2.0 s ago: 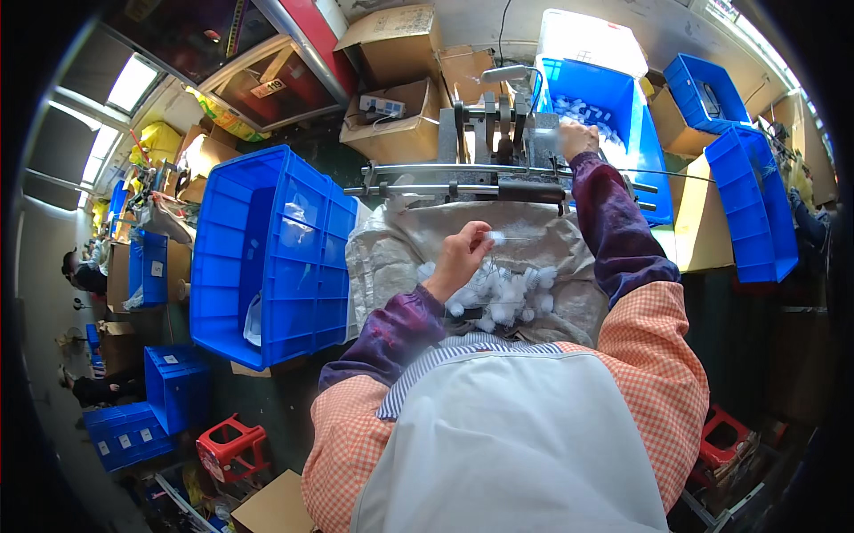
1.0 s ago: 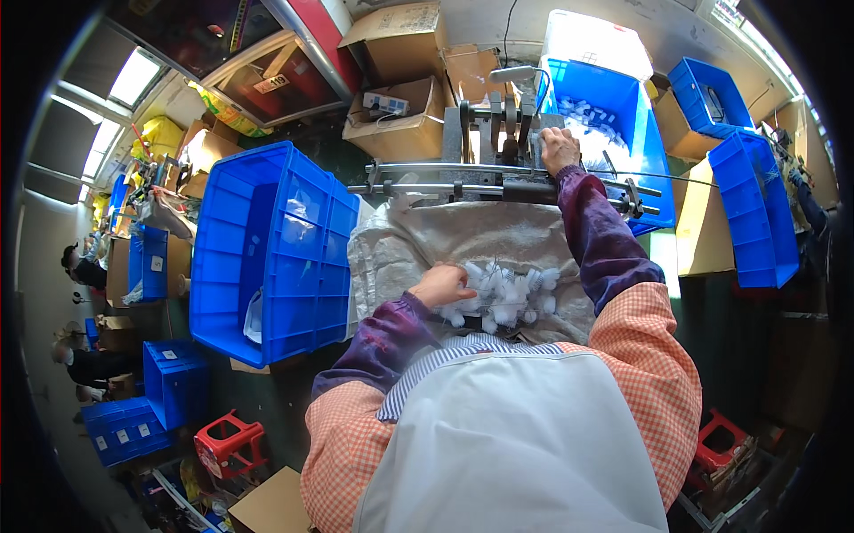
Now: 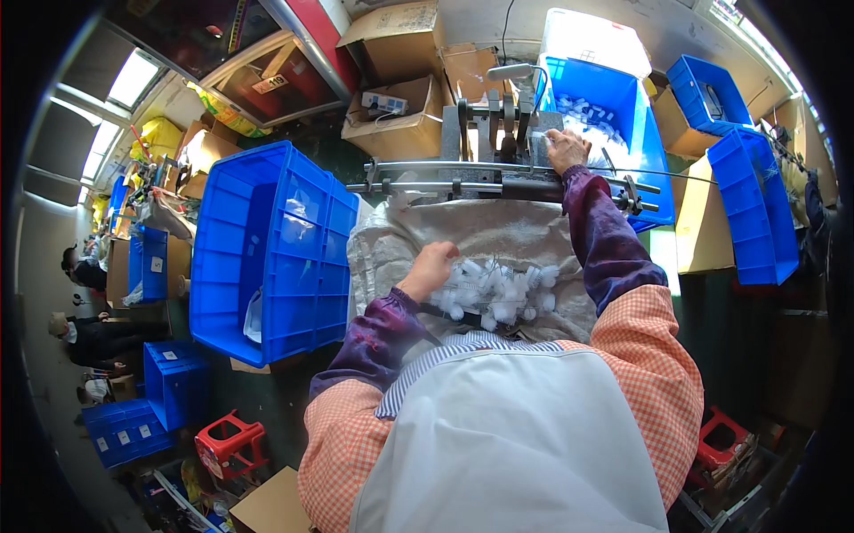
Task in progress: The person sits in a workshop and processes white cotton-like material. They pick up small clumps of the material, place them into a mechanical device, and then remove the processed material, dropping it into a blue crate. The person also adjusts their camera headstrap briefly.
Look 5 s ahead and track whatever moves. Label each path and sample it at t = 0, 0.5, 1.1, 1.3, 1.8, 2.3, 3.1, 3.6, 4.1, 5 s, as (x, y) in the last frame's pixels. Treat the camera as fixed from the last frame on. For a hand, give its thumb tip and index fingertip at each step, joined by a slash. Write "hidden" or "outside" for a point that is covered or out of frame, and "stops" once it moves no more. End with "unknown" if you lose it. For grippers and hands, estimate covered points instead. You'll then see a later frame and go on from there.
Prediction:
small white bristle brush: (540, 140) (539, 138) (538, 138) (534, 138) (520, 136) hidden hidden hidden hidden hidden
small white bristle brush: hidden hidden hidden hidden hidden (470, 247) (531, 165) (534, 138) (534, 137) (523, 137)
left hand: (446, 260)/(455, 252) (448, 254)/(459, 246) (448, 254)/(458, 246) (450, 248)/(459, 240) (451, 245)/(457, 242) (466, 243)/(469, 240) (477, 252)/(472, 239) (466, 291)/(465, 282) (474, 268)/(473, 260) (475, 262)/(475, 258)
right hand: (546, 141)/(548, 136) (543, 140)/(546, 135) (551, 145)/(558, 139) (544, 147)/(550, 142) (530, 147)/(535, 139) (572, 142)/(570, 133) (536, 171)/(530, 164) (539, 139)/(540, 134) (539, 139)/(540, 135) (534, 146)/(540, 141)

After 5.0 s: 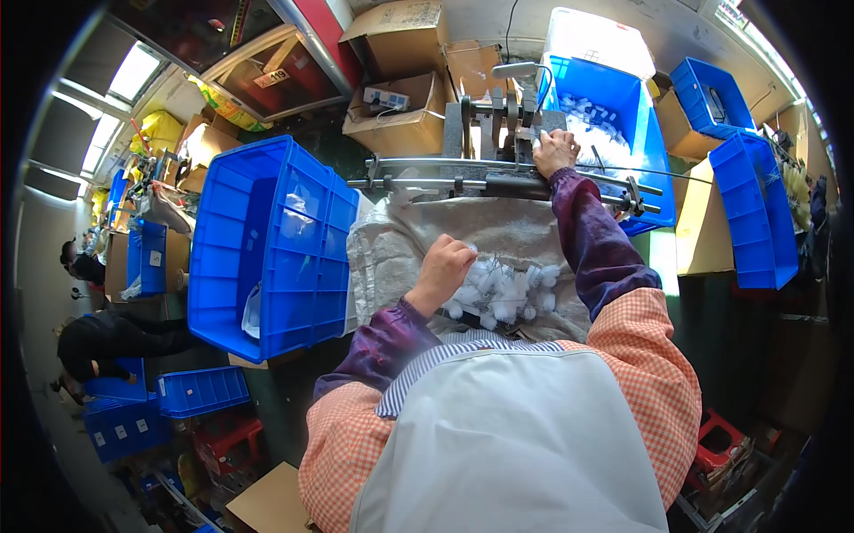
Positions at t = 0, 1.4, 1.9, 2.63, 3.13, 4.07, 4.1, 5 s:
small white bristle brush: (472, 251) (529, 175) (537, 136) (538, 134) (516, 133) hidden hidden hidden
small white bristle brush: hidden hidden hidden hidden hidden (489, 256) (492, 253) (537, 135)
left hand: (475, 261)/(475, 256) (492, 252)/(481, 233) (457, 303)/(461, 284) (468, 295)/(471, 279) (475, 297)/(487, 286) (481, 261)/(483, 255) (483, 259)/(484, 252) (453, 258)/(450, 246)
right hand: (536, 145)/(542, 140) (532, 176)/(529, 172) (545, 139)/(543, 133) (547, 138)/(547, 130) (526, 144)/(531, 137) (585, 141)/(590, 133) (573, 150)/(575, 142) (544, 139)/(543, 134)

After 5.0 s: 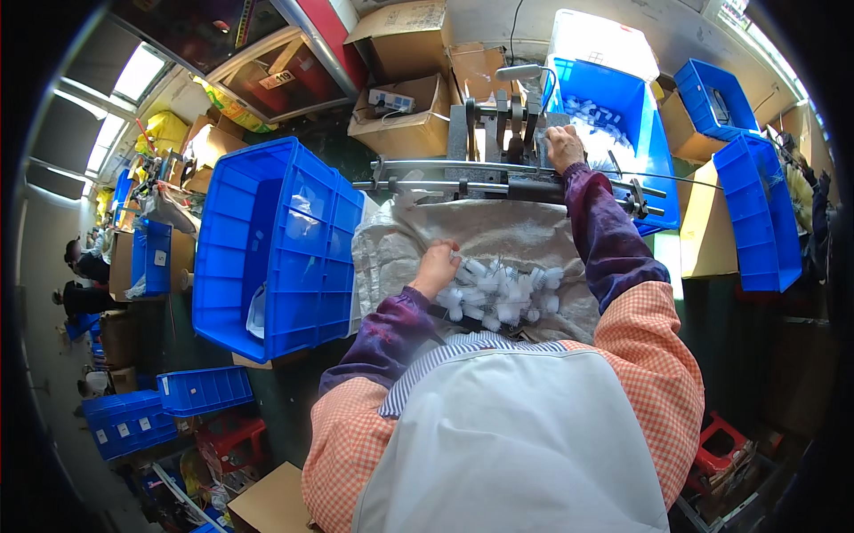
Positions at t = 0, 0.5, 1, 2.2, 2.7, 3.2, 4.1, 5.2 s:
small white bristle brush: (451, 247) (453, 248) (457, 253) (512, 220) (540, 138) (543, 137) (539, 138) hidden
small white bristle brush: hidden hidden hidden hidden hidden hidden (430, 263) (543, 138)
left hand: (458, 260)/(455, 248) (453, 259)/(456, 249) (449, 249)/(454, 243) (502, 229)/(500, 211) (462, 304)/(468, 285) (461, 293)/(458, 277) (425, 259)/(431, 248) (456, 305)/(453, 286)
right hand: (548, 141)/(548, 136) (545, 139)/(549, 133) (539, 148)/(544, 141) (527, 218)/(513, 205) (547, 139)/(546, 135) (550, 142)/(554, 136) (553, 148)/(556, 139) (551, 141)/(550, 135)

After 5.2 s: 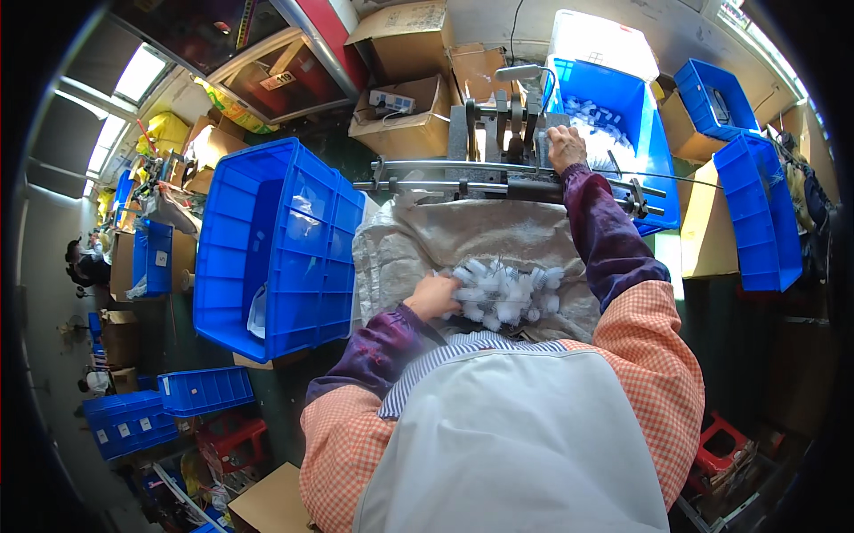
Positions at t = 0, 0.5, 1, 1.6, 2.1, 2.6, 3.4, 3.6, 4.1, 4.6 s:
small white bristle brush: (543, 139) (543, 136) (522, 137) (551, 140) hidden hidden hidden hidden hidden hidden
small white bristle brush: hidden hidden hidden (484, 253) (517, 223) (543, 139) (542, 138) (518, 136) (546, 139) hidden
left hand: (457, 305)/(455, 286) (453, 285)/(452, 273) (472, 267)/(464, 259) (478, 251)/(484, 242) (509, 227)/(511, 210) (453, 276)/(442, 276) (451, 275)/(447, 271) (454, 265)/(448, 262) (462, 252)/(468, 244) (508, 235)/(512, 223)
right hand: (552, 142)/(551, 135) (548, 141)/(551, 134) (533, 148)/(538, 141) (570, 146)/(569, 138) (533, 219)/(523, 209) (553, 143)/(551, 136) (550, 149)/(557, 144) (530, 146)/(534, 140) (560, 147)/(562, 141) (561, 188)/(555, 171)

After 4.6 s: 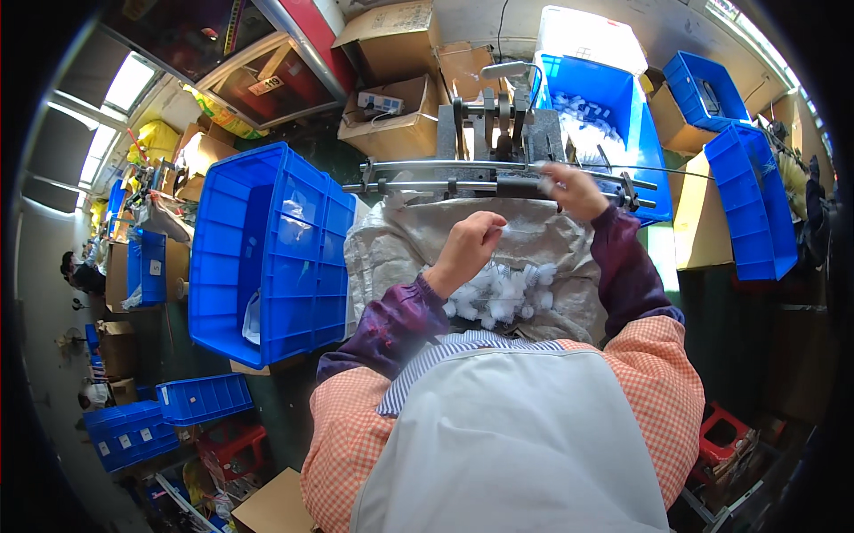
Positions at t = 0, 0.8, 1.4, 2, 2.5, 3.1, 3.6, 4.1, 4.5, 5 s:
small white bristle brush: (500, 229) (530, 134) (521, 134) (533, 135) hidden hidden hidden hidden hidden hidden
small white bristle brush: hidden hidden hidden (454, 282) (476, 248) (536, 138) (532, 134) (535, 134) (519, 134) (524, 135)
small white bristle brush: hidden hidden hidden hidden hidden hidden hidden hidden (467, 265) (454, 244)
left hand: (499, 232)/(502, 220) (464, 299)/(462, 282) (467, 287)/(471, 274) (448, 283)/(448, 278) (468, 250)/(470, 247) (467, 298)/(464, 283) (466, 294)/(465, 279) (470, 288)/(469, 275) (466, 273)/(471, 252) (456, 248)/(454, 234)
right hand: (551, 183)/(545, 167) (535, 135)/(535, 131) (532, 144)/(537, 139) (549, 144)/(552, 136) (556, 158)/(559, 146) (543, 139)/(541, 134) (538, 137)/(539, 132) (543, 138)/(546, 131) (530, 145)/(535, 138) (539, 146)/(542, 137)

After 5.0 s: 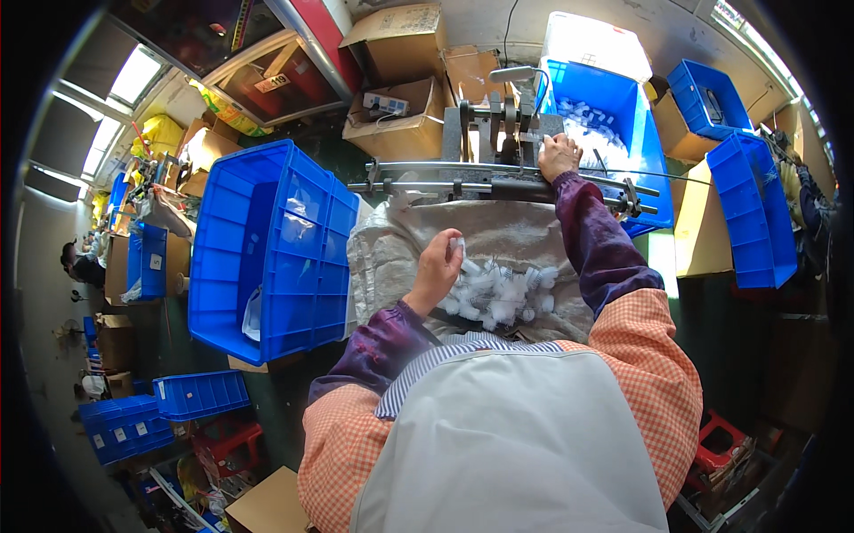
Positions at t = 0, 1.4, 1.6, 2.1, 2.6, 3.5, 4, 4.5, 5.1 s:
small white bristle brush: (458, 245) (537, 139) (535, 138) (535, 138) (518, 137) hidden hidden hidden hidden
small white bristle brush: hidden hidden hidden hidden (438, 261) (503, 242) (535, 138) stops
left hand: (460, 249)/(458, 236) (467, 298)/(464, 288) (469, 287)/(462, 278) (443, 276)/(435, 266) (438, 255)/(439, 251) (492, 242)/(490, 231) (450, 281)/(440, 268) (442, 275)/(437, 265) (437, 266)/(439, 258)
right hand: (544, 150)/(547, 141) (541, 140)/(543, 135) (539, 139)/(540, 135) (546, 149)/(552, 144) (532, 149)/(536, 141) (509, 227)/(501, 222) (543, 143)/(542, 138) stops

